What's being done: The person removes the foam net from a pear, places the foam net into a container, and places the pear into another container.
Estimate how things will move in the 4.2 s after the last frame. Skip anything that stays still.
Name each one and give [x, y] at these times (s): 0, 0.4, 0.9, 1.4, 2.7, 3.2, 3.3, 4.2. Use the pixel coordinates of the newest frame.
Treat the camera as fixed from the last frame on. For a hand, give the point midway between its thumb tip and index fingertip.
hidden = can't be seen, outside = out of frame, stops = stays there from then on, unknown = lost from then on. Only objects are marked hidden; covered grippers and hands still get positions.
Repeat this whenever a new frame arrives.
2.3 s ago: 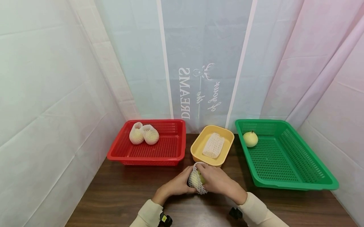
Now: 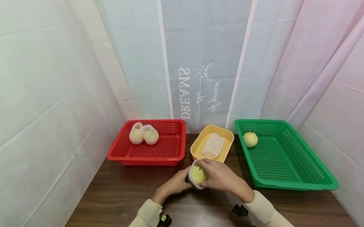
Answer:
yellow-green pear: [199, 175] [199, 173] [199, 172] [199, 170] [206, 159] [210, 154] [210, 154] [217, 148]
white foam net: [194, 178] [193, 177] [193, 176] [194, 177] [197, 172] [198, 169] [198, 169] [197, 163]
left hand: [200, 178] [199, 176] [199, 177] [199, 177] [200, 174] [198, 172] [198, 171] [197, 167]
right hand: [200, 177] [200, 176] [200, 174] [201, 173] [206, 160] [210, 156] [211, 155] [218, 148]

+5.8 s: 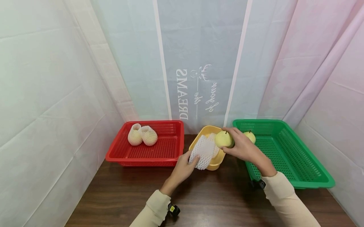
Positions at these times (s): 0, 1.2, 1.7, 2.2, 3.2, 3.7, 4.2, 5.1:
yellow-green pear: [224, 139] [229, 133] [232, 131] [235, 130] [242, 129] [248, 129] [255, 128] [264, 132]
white foam net: [202, 152] [208, 142] [209, 141] [210, 140] [212, 141] [213, 141] [214, 142] [214, 144]
left hand: [203, 156] [207, 143] [208, 141] [210, 141] [211, 143] [212, 145] [213, 146] [213, 148]
right hand: [225, 139] [230, 131] [233, 129] [236, 129] [244, 127] [250, 127] [258, 126] [269, 128]

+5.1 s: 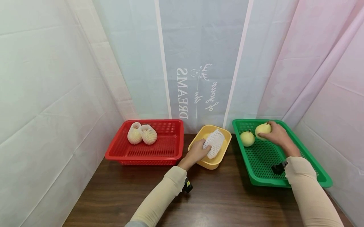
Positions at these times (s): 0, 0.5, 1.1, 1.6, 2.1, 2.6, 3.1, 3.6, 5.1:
yellow-green pear: [263, 132] [264, 135] [264, 139] [263, 140] [263, 142] [263, 143] stops
right hand: [268, 128] [270, 133] [269, 136] [268, 138] [268, 140] [268, 142] [267, 142] [267, 142] [255, 130]

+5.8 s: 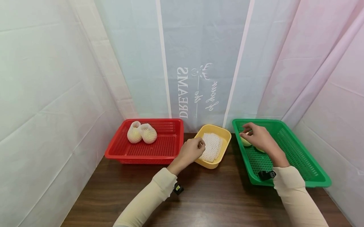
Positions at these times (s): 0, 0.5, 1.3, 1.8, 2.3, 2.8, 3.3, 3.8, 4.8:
left hand: [207, 146] [203, 145] [196, 145] [189, 144] [182, 141] [176, 139] [169, 136] [165, 133] [160, 126]
right hand: [244, 131] [234, 134] [217, 140] [206, 141] [197, 140] [192, 140] [189, 138] [186, 137] [184, 136]

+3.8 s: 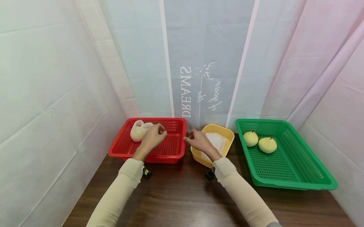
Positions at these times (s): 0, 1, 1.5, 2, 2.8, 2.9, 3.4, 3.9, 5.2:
pear wrapped in white foam net: [149, 129] [149, 129] [149, 129] [152, 132] [153, 132] stops
left hand: [167, 132] [163, 125] [160, 123] [157, 126] [156, 132] [156, 131] [160, 129] [161, 132] [163, 129]

